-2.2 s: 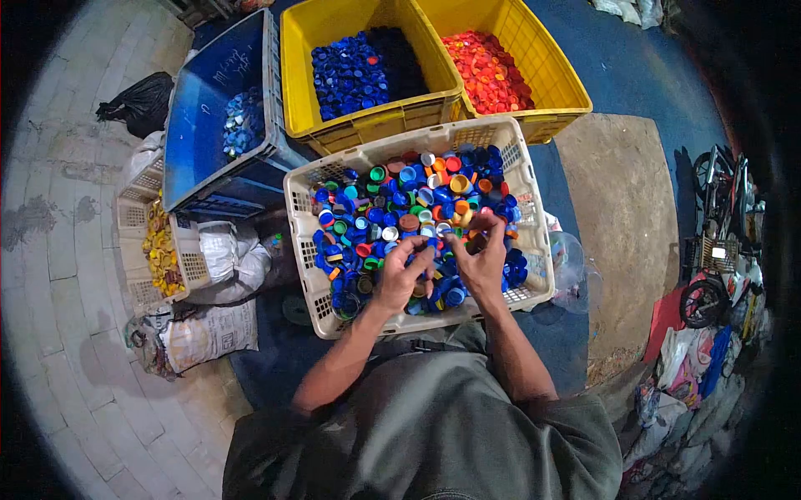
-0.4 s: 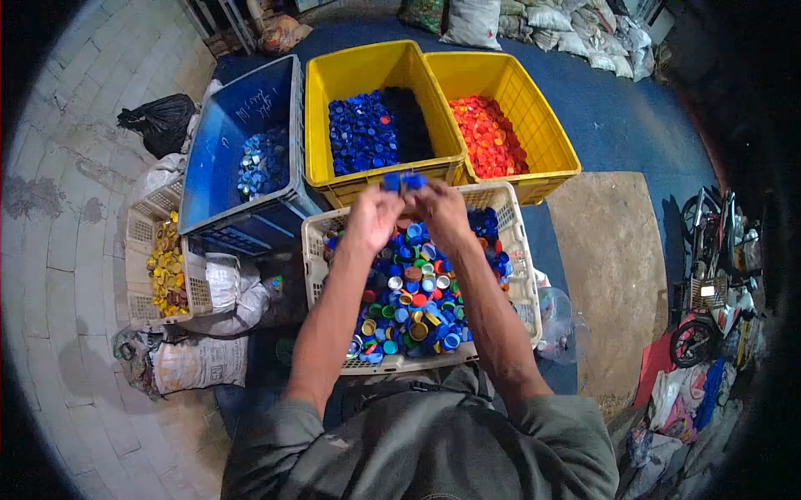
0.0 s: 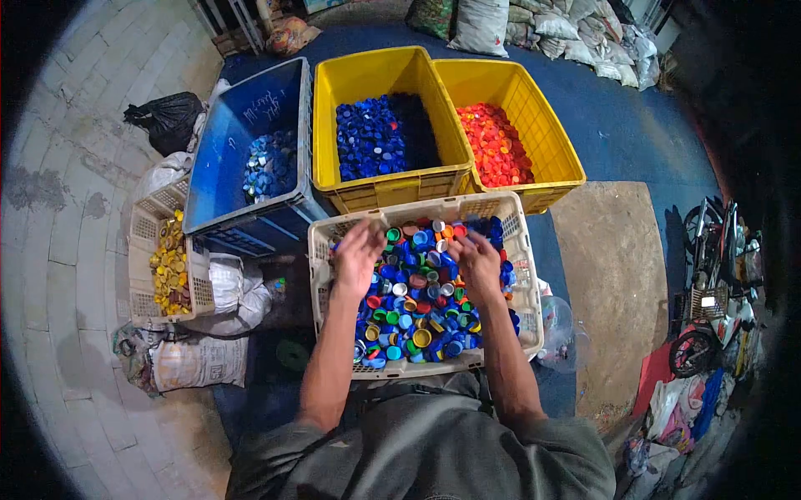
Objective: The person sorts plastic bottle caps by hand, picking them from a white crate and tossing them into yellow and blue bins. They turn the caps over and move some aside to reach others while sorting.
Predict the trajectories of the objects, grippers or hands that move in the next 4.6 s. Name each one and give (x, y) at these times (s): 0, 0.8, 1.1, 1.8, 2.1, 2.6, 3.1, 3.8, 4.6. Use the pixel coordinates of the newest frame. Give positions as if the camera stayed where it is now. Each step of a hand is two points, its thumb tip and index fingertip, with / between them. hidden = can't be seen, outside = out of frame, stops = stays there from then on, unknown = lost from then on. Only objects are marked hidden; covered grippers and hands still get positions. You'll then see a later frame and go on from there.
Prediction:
bunch of light blue bottle caps: hidden hidden hidden (406, 319) (405, 322) (374, 308) (381, 302) (391, 293) (400, 304)
bunch of light blue bottle caps: hidden hidden hidden hidden hidden (502, 306) (491, 309) (475, 313) (436, 314)
left hand: (362, 233)/(368, 222) (390, 309)/(388, 294) (386, 309)/(380, 298) (406, 329)/(408, 311) (407, 329)/(413, 311) (373, 302)/(377, 297) (398, 306)/(393, 293) (392, 294)/(390, 286) (421, 305)/(417, 298)
right hand: (464, 244)/(465, 231) (453, 307)/(455, 297) (449, 320)/(450, 308) (440, 300)/(448, 283) (431, 296)/(442, 277) (500, 299)/(499, 292) (495, 297)/(499, 287) (482, 299)/(478, 299) (441, 312)/(448, 315)

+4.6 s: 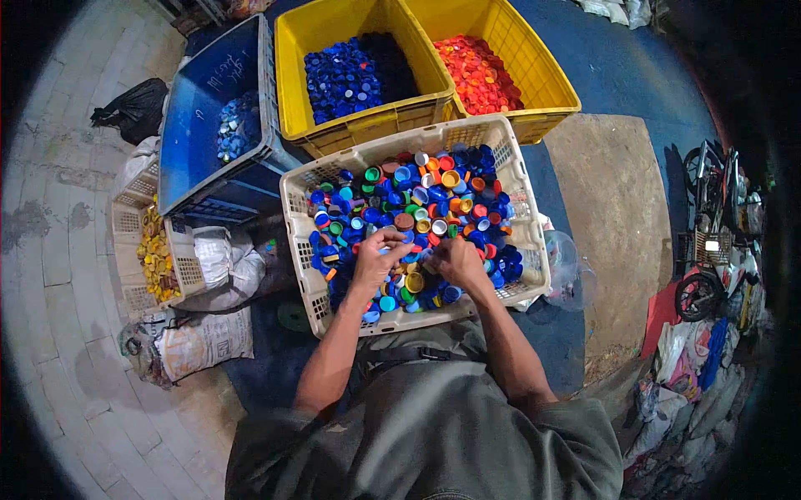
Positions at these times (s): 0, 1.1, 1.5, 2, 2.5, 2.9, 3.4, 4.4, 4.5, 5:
bunch of light blue bottle caps: (386, 250) (385, 252) (354, 258) (204, 145) hidden hidden hidden hidden hidden hidden
bunch of light blue bottle caps: (428, 256) (470, 255) (394, 249) (219, 130) hidden hidden hidden hidden hidden hidden
left hand: (409, 249)/(404, 240) (391, 245)/(399, 230) (346, 255)/(351, 237) (223, 169)/(217, 173) (337, 260)/(329, 247) (437, 281)/(446, 262) (459, 293)/(466, 284) (451, 273)/(446, 247) (450, 273)/(444, 249) (445, 272)/(436, 245)
right hand: (433, 254)/(442, 256) (480, 241)/(465, 233) (398, 259)/(386, 232) (241, 152)/(247, 129) (448, 218)/(448, 202) (513, 227)/(515, 214) (503, 237)/(505, 225) (505, 249)/(520, 226) (505, 248)/(518, 229) (506, 243)/(506, 231)

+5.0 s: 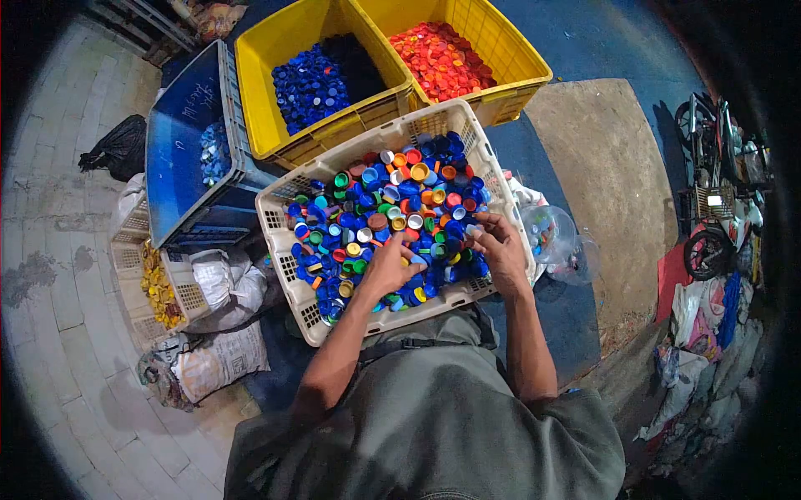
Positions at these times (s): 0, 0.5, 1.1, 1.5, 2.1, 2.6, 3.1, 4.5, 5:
bunch of light blue bottle caps: (414, 261) (361, 273) (334, 262) (328, 247) (320, 222) (322, 297) (356, 293) (332, 283) (310, 301)
bunch of light blue bottle caps: (474, 232) (454, 208) (431, 181) (454, 236) (423, 208) (402, 190) (425, 256) hidden hidden
left hand: (422, 267)/(411, 241) (348, 249)/(366, 260) (351, 246)/(347, 245) (369, 173)/(365, 164) (314, 214)/(323, 202) (324, 275)/(326, 275) (364, 300)/(354, 286) (332, 287)/(330, 279) (301, 301)/(308, 288)
right hand: (476, 231)/(477, 218) (437, 188)/(444, 173) (428, 187)/(439, 178) (460, 231)/(444, 219) (389, 190)/(405, 185) (394, 189)/(403, 193) (426, 240)/(407, 236) (368, 276)/(372, 271) (363, 278)/(369, 274)

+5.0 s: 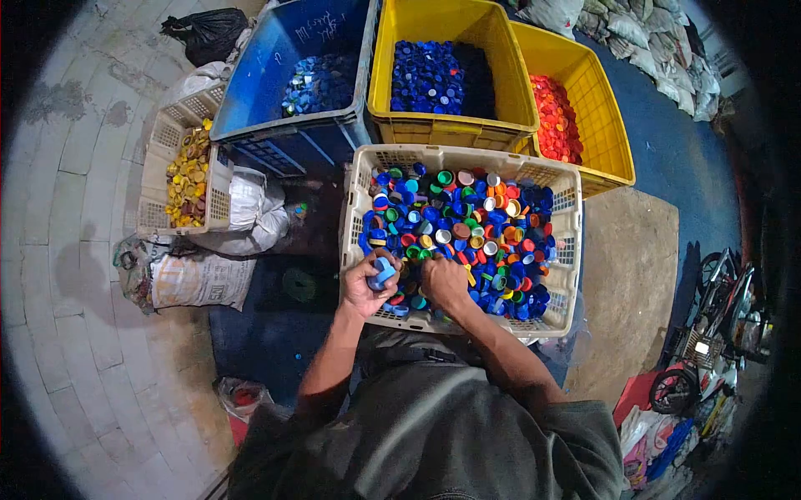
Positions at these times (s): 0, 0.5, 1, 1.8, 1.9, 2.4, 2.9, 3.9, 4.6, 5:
bunch of light blue bottle caps: (382, 274) (385, 262) (383, 244) hidden hidden hidden hidden hidden hidden hidden
bunch of light blue bottle caps: hidden (453, 264) (415, 238) hidden hidden hidden hidden hidden hidden hidden
bunch of light blue bottle caps: hidden hidden hidden hidden hidden hidden (513, 276) hidden (479, 276) (494, 281)
left hand: (372, 269)/(385, 260) (372, 248)/(388, 239) (361, 231)/(377, 219) (323, 194)/(325, 182) (346, 228)/(344, 219) (376, 263)/(370, 252) (395, 303)/(390, 295) (385, 284)/(385, 280) (408, 291)/(390, 286) (407, 288)/(391, 288)
right hand: (426, 275)/(432, 274) (457, 254)/(454, 254) (421, 246)/(409, 217) (410, 217)/(411, 205) (413, 270)/(411, 260) (404, 309)/(396, 297) (516, 253)/(510, 253) (446, 306)/(439, 303) (486, 278)/(479, 261) (498, 281)/(486, 268)

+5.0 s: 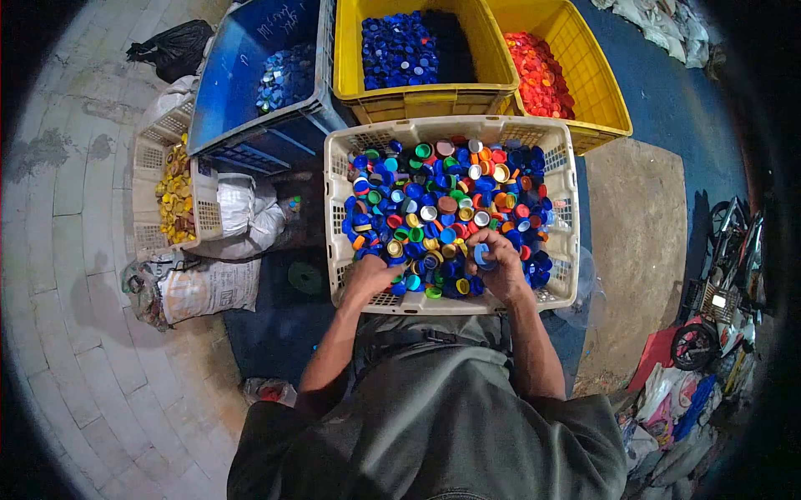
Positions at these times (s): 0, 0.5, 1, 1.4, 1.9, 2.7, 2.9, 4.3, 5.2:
bunch of light blue bottle caps: (483, 256) (393, 265) (400, 254) (388, 257) hidden hidden hidden (389, 226) hidden
green bottle cap: hidden (411, 247) (444, 241) hidden hidden hidden hidden hidden hidden
light blue bottle cap: hidden hidden hidden hidden hidden (428, 259) (447, 253) (463, 229) hidden
left hand: (399, 270)/(384, 273) (398, 238)/(405, 243) (394, 234)/(411, 238) (383, 226)/(393, 238) (409, 263)/(399, 265) (386, 213)/(380, 205) (392, 196)/(386, 185) (375, 219)/(389, 203) (273, 150)/(284, 134)
right hand: (488, 256)/(474, 242) (415, 269)/(428, 241) (435, 255)/(440, 230) (483, 222)/(493, 206) (433, 272)/(440, 273) (429, 273)/(436, 266) (449, 266)/(453, 253) (475, 218)/(463, 206) (365, 144)/(372, 128)

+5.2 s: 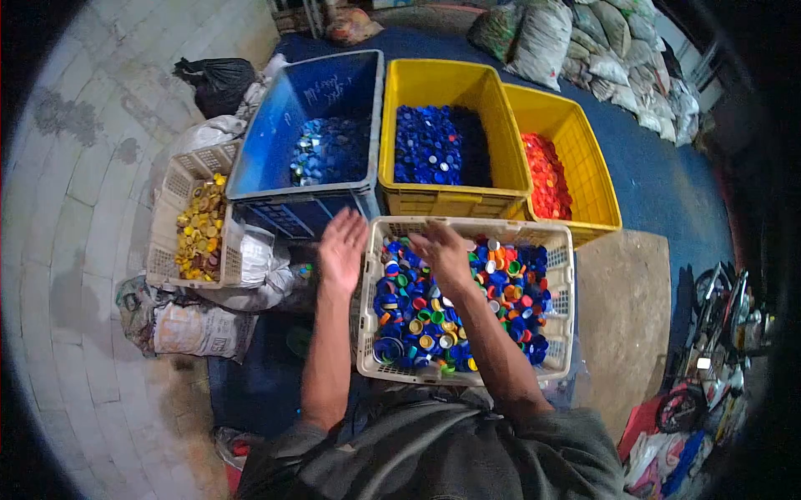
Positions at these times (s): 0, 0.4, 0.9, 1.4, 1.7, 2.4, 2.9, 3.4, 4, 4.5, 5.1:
bunch of dark blue bottle caps: hidden hidden hidden hidden hidden hidden hidden (420, 260) (420, 247) (421, 238) (435, 289)
left hand: (340, 225)/(348, 212) (412, 289)/(405, 276) (420, 281)/(410, 263) (412, 283)/(413, 276) (408, 276)/(420, 265) (457, 306)/(465, 297) (422, 268)/(419, 262) (426, 266)/(421, 249) (424, 262)/(420, 268) (433, 241)/(414, 237) (434, 273)/(444, 273)
right hand: (421, 237)/(424, 223) (508, 323)/(509, 311) (494, 320)/(496, 312) (470, 276)/(470, 269) (472, 283)/(477, 273) (457, 316)/(467, 303) (469, 315)/(475, 299) (472, 303)/(476, 293) (477, 270)/(487, 266) (509, 307)/(509, 308) (505, 279)/(513, 281)

